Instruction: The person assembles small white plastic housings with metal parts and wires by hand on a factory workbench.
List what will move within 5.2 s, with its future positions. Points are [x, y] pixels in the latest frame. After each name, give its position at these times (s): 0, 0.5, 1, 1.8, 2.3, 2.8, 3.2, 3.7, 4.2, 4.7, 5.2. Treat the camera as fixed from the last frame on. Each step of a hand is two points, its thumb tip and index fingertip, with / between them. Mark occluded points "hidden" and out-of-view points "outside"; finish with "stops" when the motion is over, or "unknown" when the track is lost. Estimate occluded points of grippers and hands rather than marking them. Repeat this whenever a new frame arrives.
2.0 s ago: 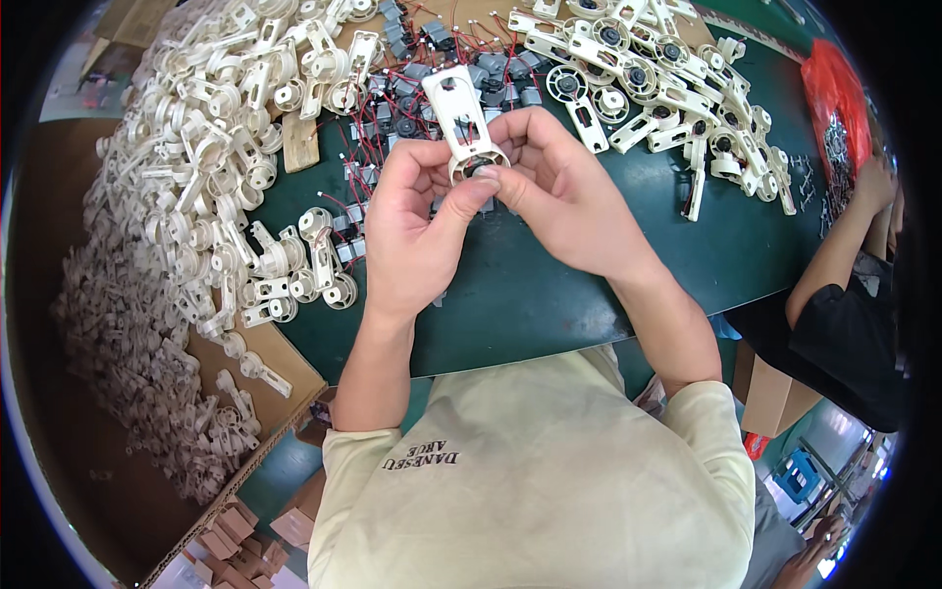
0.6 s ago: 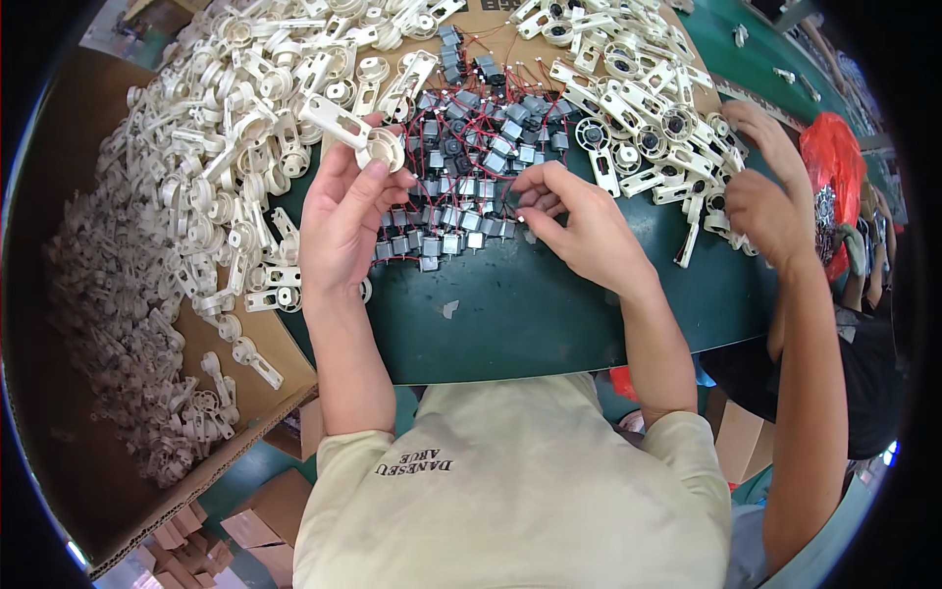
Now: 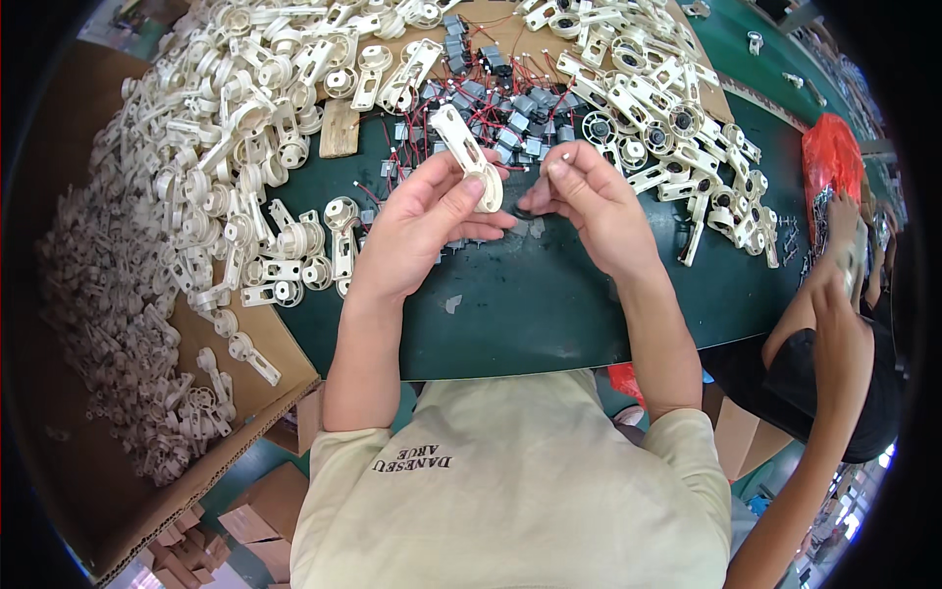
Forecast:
white plastic housing: [468, 156] [479, 158] [486, 164] [481, 155] [501, 150] [477, 159] [510, 152] [521, 153] [532, 155] [532, 154] [523, 146]
small gray wired motor: [527, 209] [532, 201] [530, 192] [526, 189] [519, 187] [498, 195] [519, 186] [525, 190] [532, 190] [531, 189] [527, 180]
left hand: [474, 178]/[491, 156] [478, 183]/[488, 154] [486, 184]/[485, 159] [485, 179]/[468, 144] [504, 197]/[499, 164] [493, 187]/[494, 161] [517, 201]/[512, 157] [524, 205]/[520, 170] [521, 206]/[521, 168] [524, 203]/[525, 167] [526, 198]/[519, 163]
right hand: [557, 162]/[542, 169] [520, 201]/[522, 192] [522, 193]/[529, 184] [531, 210]/[531, 183] [526, 204]/[531, 184] [524, 201]/[514, 167] [537, 187]/[532, 162] [535, 183]/[531, 170] [534, 180]/[532, 168] [542, 184]/[531, 166] [546, 172]/[529, 159]

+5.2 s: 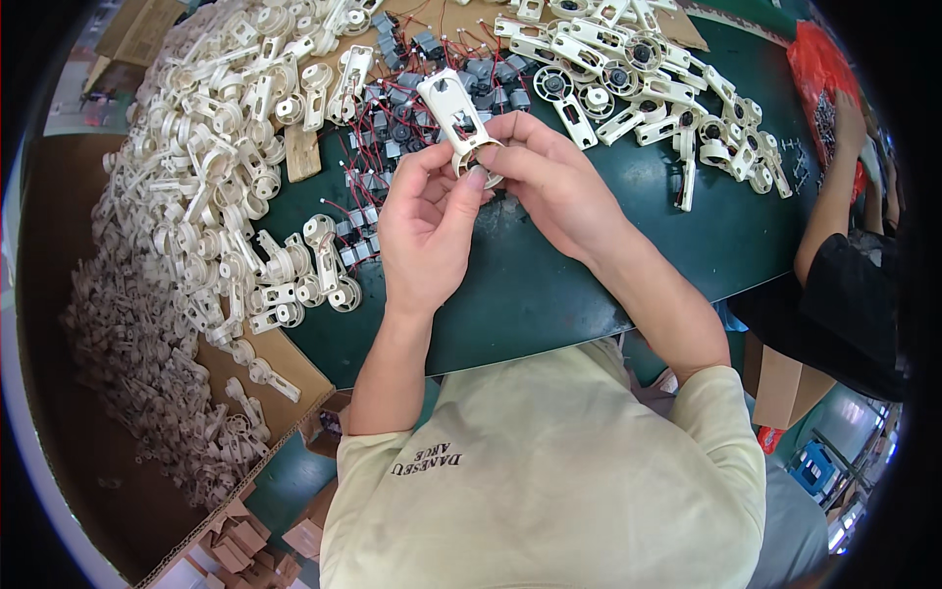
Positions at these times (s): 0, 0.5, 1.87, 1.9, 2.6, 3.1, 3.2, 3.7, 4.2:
white plastic housing: hidden hidden [328, 135] [334, 138] [374, 161] [413, 149] [426, 150] [443, 144] [438, 144]
small gray wired motor: hidden hidden hidden hidden [502, 198] [510, 196] [508, 194] [485, 170] [487, 156]
left hand: [479, 178]/[465, 144] [473, 178]/[455, 150] [321, 141]/[341, 128] [336, 152]/[361, 133] [369, 157]/[401, 159] [382, 155]/[424, 121] [394, 160]/[432, 125] [439, 183]/[438, 134] [459, 182]/[454, 136]
right hand: [488, 146]/[474, 136] [475, 171]/[474, 141] [487, 194]/[469, 162] [486, 189]/[470, 159] [485, 214]/[481, 208] [476, 203]/[480, 206] [474, 204]/[474, 199] [480, 183]/[473, 154] [498, 173]/[489, 139]

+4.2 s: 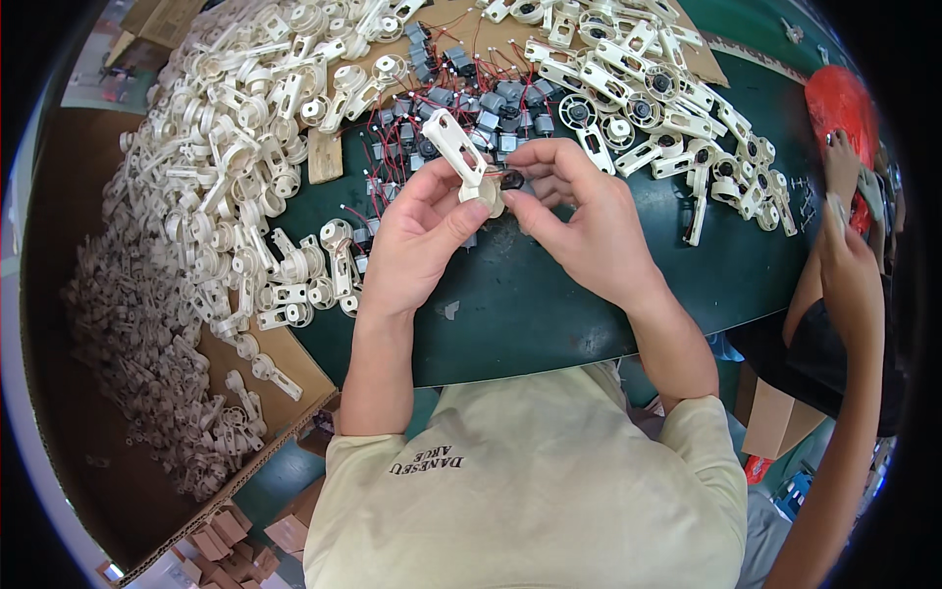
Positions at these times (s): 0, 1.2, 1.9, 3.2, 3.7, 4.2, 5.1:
white plastic housing: [465, 163] [476, 165] [439, 153] [481, 156] [538, 115] hidden hidden
small gray wired motor: [511, 180] [514, 184] [459, 185] [494, 188] [548, 147] hidden hidden
left hand: [483, 203]/[480, 156] [493, 215]/[484, 166] [464, 194]/[458, 164] [499, 204]/[486, 172] [483, 177]/[462, 138] [324, 129]/[311, 150] [333, 209]/[314, 193]
right hand: [520, 197]/[515, 163] [520, 207]/[512, 173] [501, 199]/[491, 157] [500, 194]/[498, 162] [551, 153]/[552, 129] [538, 166]/[546, 142] [543, 172]/[531, 142]

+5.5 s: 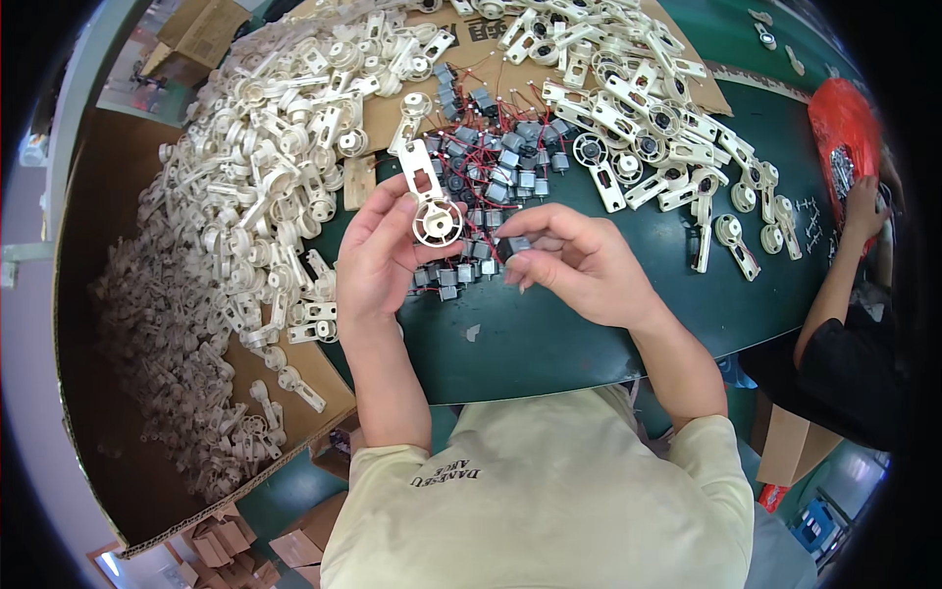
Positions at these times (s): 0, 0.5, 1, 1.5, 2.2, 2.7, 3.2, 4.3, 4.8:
white plastic housing: [427, 194] [464, 196] [463, 189] [498, 188] [479, 195] [478, 195] [475, 201] [504, 198] [515, 199]
small gray wired motor: [520, 244] [512, 236] [526, 221] [526, 217] [503, 227] [495, 228] [497, 233] [523, 225] [531, 228]
left hand: [404, 200]/[422, 176] [443, 212]/[457, 191] [451, 205]/[458, 196] [504, 222]/[479, 173] [507, 227]/[503, 204] [505, 229]/[505, 203] [502, 230]/[507, 203] [521, 241]/[512, 206] [532, 241]/[523, 220]
right hand: [521, 259]/[505, 234] [519, 247]/[504, 222] [528, 239]/[529, 208] [526, 237]/[526, 203] [517, 245]/[516, 215] [526, 232]/[513, 205] [521, 241]/[509, 206] [530, 220]/[525, 203] [532, 233]/[533, 207]

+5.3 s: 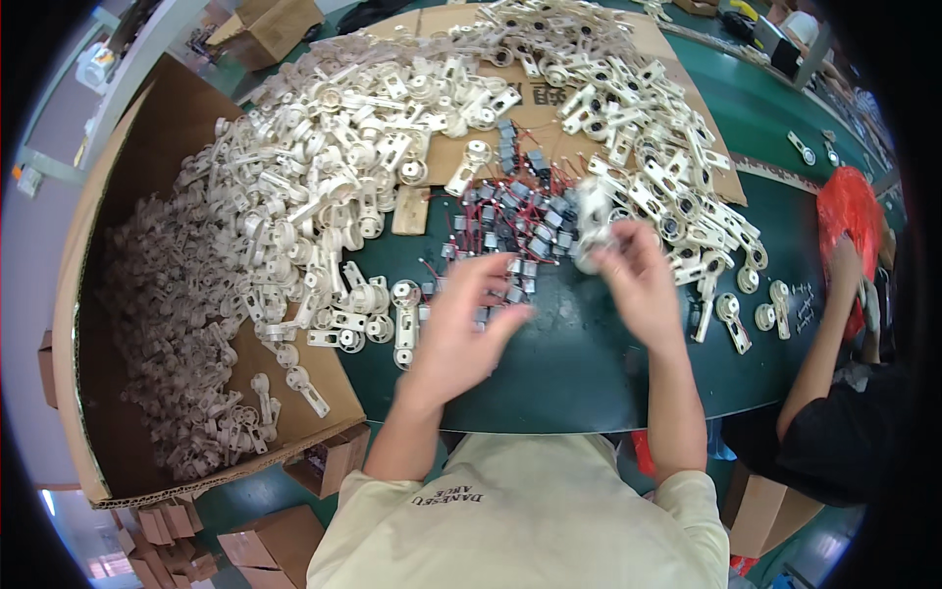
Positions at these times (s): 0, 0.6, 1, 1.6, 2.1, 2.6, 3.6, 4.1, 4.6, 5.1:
white plastic housing: [406, 339] [385, 317] [457, 221] [499, 236] [515, 243] [509, 242] [534, 257] [528, 247] [533, 267] [526, 255]
small gray wired motor: hidden [574, 223] [587, 251] [578, 296] [582, 303] [563, 286] [555, 275] [547, 278] [542, 293] [535, 284]
white plastic housing: [405, 315] [370, 301] [411, 201] [439, 169] stops
left hand: [521, 311]/[510, 263] [396, 353]/[364, 310] [449, 237]/[462, 222] [483, 249]/[511, 230] [511, 267]/[517, 240] [508, 263]/[508, 244] [548, 298]/[536, 258] [537, 292]/[534, 256] [543, 298]/[546, 265] [534, 281]/[537, 260]
right hand: [600, 252]/[607, 232] [574, 225]/[579, 210] [590, 226]/[582, 232] [544, 284]/[554, 281] [546, 289]/[561, 288] [548, 291]/[549, 276] [549, 294]/[554, 268] [549, 292]/[560, 271] [559, 296]/[555, 269] [557, 278]/[550, 261]

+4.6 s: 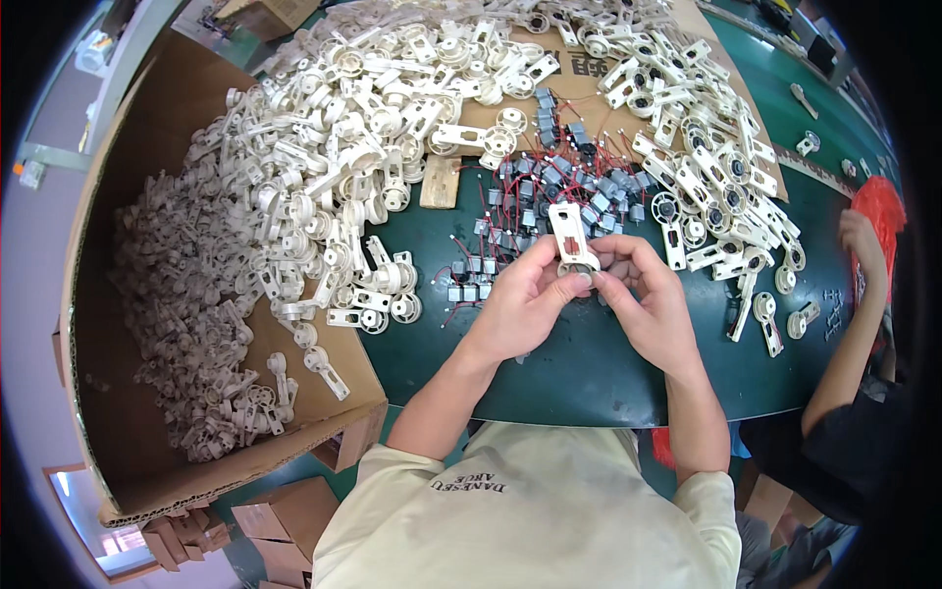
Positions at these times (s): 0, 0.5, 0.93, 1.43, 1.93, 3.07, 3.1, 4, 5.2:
white plastic housing: [573, 247] [563, 234] [583, 234] [588, 229] [648, 202] hidden hidden hidden hidden
small gray wired motor: [580, 275] [574, 265] [585, 264] [591, 260] [648, 234] hidden hidden hidden hidden
left hand: [581, 281]/[585, 245] [573, 262]/[576, 240] [580, 276]/[580, 242] [584, 276]/[582, 241] [539, 228]/[523, 208] [440, 195]/[410, 185] [439, 196]/[409, 186] [430, 158]/[405, 128] [455, 206]/[488, 184]
right hand: [598, 280]/[595, 250] [598, 261]/[591, 241] [591, 261]/[592, 242] [591, 257]/[591, 238] [648, 235]/[654, 216] [743, 204]/[754, 191] [742, 204]/[753, 191] [740, 208]/[745, 192] [574, 244]/[582, 232]

